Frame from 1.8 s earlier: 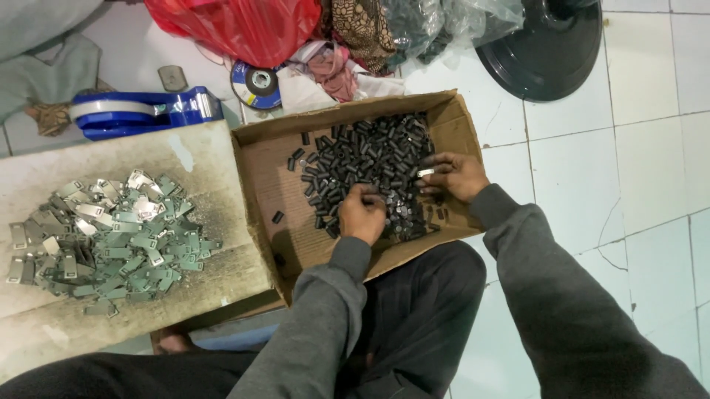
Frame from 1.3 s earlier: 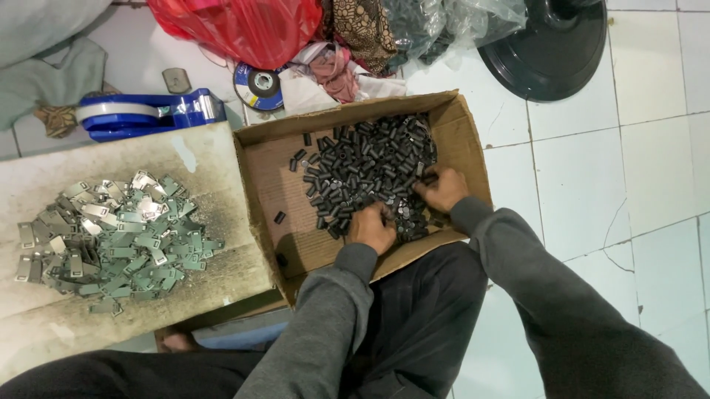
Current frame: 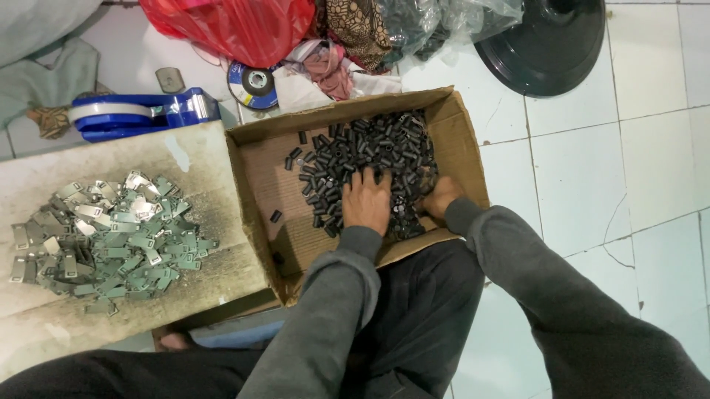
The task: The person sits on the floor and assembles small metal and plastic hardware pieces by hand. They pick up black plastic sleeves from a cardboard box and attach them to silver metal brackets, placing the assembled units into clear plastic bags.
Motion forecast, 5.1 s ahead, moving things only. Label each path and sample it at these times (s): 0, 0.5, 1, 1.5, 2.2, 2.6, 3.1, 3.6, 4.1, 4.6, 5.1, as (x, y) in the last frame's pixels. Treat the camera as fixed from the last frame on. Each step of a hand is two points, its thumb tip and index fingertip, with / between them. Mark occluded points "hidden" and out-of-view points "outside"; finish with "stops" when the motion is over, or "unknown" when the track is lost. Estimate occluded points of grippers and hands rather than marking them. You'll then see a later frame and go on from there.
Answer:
left hand: (381, 191)/(384, 175) (377, 201)/(372, 196) (370, 201)/(367, 198) (375, 218)/(372, 222) (380, 200)/(381, 202) (337, 191)/(342, 202) (333, 202)/(315, 178) (389, 236)/(394, 227) (367, 221)/(358, 203) (369, 208)/(369, 205) (381, 202)/(380, 204)
right hand: (419, 206)/(427, 197) (407, 186)/(413, 173) (408, 203)/(415, 200) (425, 189)/(424, 175) (406, 213)/(410, 203) (417, 182)/(424, 176) (425, 186)/(437, 160) (429, 179)/(424, 165) (427, 185)/(436, 174) (417, 185)/(422, 184) (397, 187)/(394, 178)

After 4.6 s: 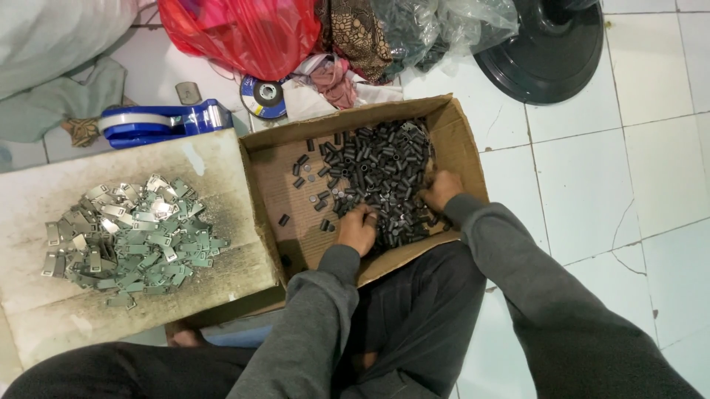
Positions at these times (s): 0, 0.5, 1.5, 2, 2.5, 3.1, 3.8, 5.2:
small bunch of silver metal brackets: hidden (376, 202) (369, 204) (365, 205) (371, 214) (377, 223) (338, 227) hidden
left hand: (373, 213)/(373, 210) (384, 206)/(382, 207) (358, 220)/(360, 230) (363, 201)/(365, 225) (348, 232)/(344, 233) (376, 223)/(378, 226) (333, 222)/(344, 220) (293, 257)/(293, 234)
right hand: (421, 191)/(426, 190) (399, 191)/(396, 183) (414, 201)/(416, 191) (369, 205)/(366, 201) (421, 193)/(422, 183) (413, 205)/(418, 199) (415, 190)/(422, 179) (302, 193)/(307, 170)

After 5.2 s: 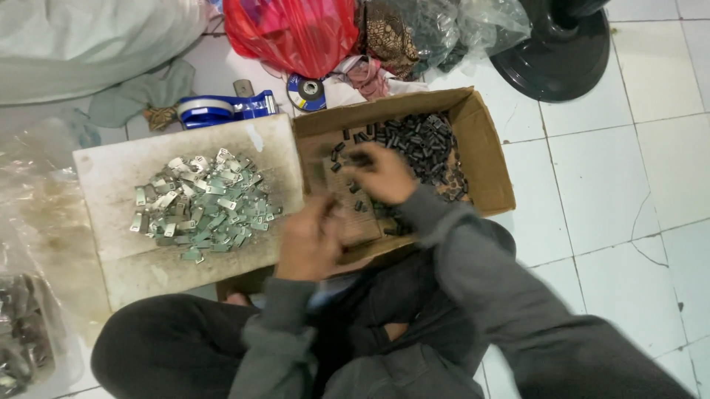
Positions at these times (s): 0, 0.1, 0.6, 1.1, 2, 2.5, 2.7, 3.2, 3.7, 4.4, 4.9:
pile of black plastic sleeves: (415, 161) (406, 166) (406, 165) (408, 151) (408, 157) (411, 144) (408, 154) (407, 150) (408, 156) stops
left hand: (339, 216)/(339, 197) (369, 230)/(356, 212) (374, 233)/(369, 239) (406, 174)/(398, 157) (410, 222)/(397, 208) (416, 169)/(409, 173) (376, 178)/(369, 186) (385, 164)/(383, 168) (420, 199)/(412, 199) (384, 206)/(384, 202) (374, 188)/(377, 184)
right hand: (343, 168)/(347, 150) (399, 174)/(413, 152) (413, 205)/(431, 183) (422, 158)/(415, 160) (417, 207)/(429, 212) (413, 180)/(416, 173) (424, 192)/(432, 189) (433, 146)/(425, 141) (432, 191)/(410, 164) (427, 213)/(434, 202) (427, 164)/(423, 159)

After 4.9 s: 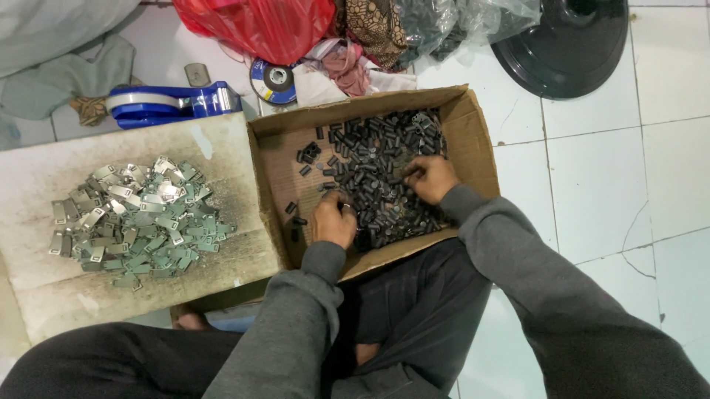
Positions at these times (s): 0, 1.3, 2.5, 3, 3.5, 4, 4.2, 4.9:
pile of black plastic sleeves: (385, 174) (392, 169) (385, 177) (394, 177) (392, 189) (398, 183) (398, 183) (386, 189)
left hand: (345, 206)/(349, 201) (389, 180)/(384, 172) (338, 168)/(330, 182) (358, 225)/(347, 238) (357, 203)/(363, 224) (370, 181)/(372, 181) (378, 177)/(370, 180) (340, 176)/(350, 188)
right hand: (409, 178)/(404, 171) (386, 172)/(387, 169) (357, 152)/(376, 123) (401, 218)/(398, 196) (403, 134)/(402, 121) (393, 194)/(393, 186) (387, 196)/(384, 186) (379, 151)/(378, 139)

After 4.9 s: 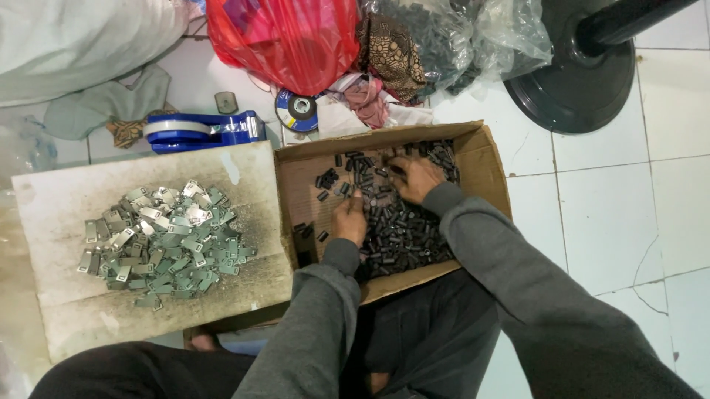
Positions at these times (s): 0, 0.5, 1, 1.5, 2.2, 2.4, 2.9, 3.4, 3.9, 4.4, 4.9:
small bunch of silver metal brackets: hidden hidden hidden hidden (333, 258) (301, 252) (187, 237) hidden hidden hidden hidden
small clear plastic bag: hidden hidden hidden hidden hidden hidden hidden hidden (32, 325) (33, 307) (58, 297)
left hand: (354, 196)/(364, 208) (358, 205)/(352, 206) (386, 253)/(382, 254) (358, 191)/(354, 184) (326, 248)/(331, 225) (280, 244)/(277, 222) (145, 248)/(165, 213) (167, 248)/(158, 224) (58, 321)/(48, 310) (62, 327)/(22, 331) (94, 313)/(86, 322)
right hand: (394, 174)/(394, 162) (396, 177)/(393, 164) (420, 226)/(428, 232) (426, 178)/(437, 177) (367, 251)/(357, 232) (300, 253)/(296, 230) (204, 224)/(199, 204) (225, 256)/(230, 236) (79, 273)/(80, 255) (50, 295)/(12, 258) (62, 307)/(11, 292)

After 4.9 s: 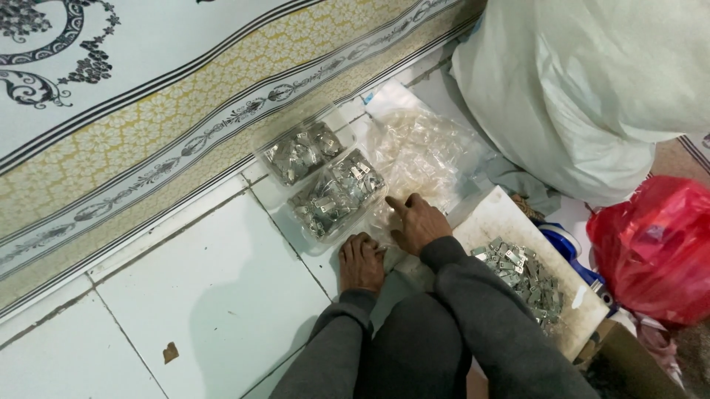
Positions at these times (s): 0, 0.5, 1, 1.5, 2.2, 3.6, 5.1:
small clear plastic bag: (397, 227) (393, 235) (423, 227) (570, 299) outside (618, 340) hidden
left hand: (383, 248)/(373, 246) (392, 252)/(379, 238) (399, 252)/(373, 228) (584, 346)/(549, 271) outside (602, 324)/(593, 328) (502, 283)/(513, 274)
right hand: (395, 233)/(389, 201) (393, 236)/(396, 232) (457, 221)/(454, 213) (570, 312)/(565, 302) outside (629, 326)/(613, 334) (474, 329)/(572, 296)

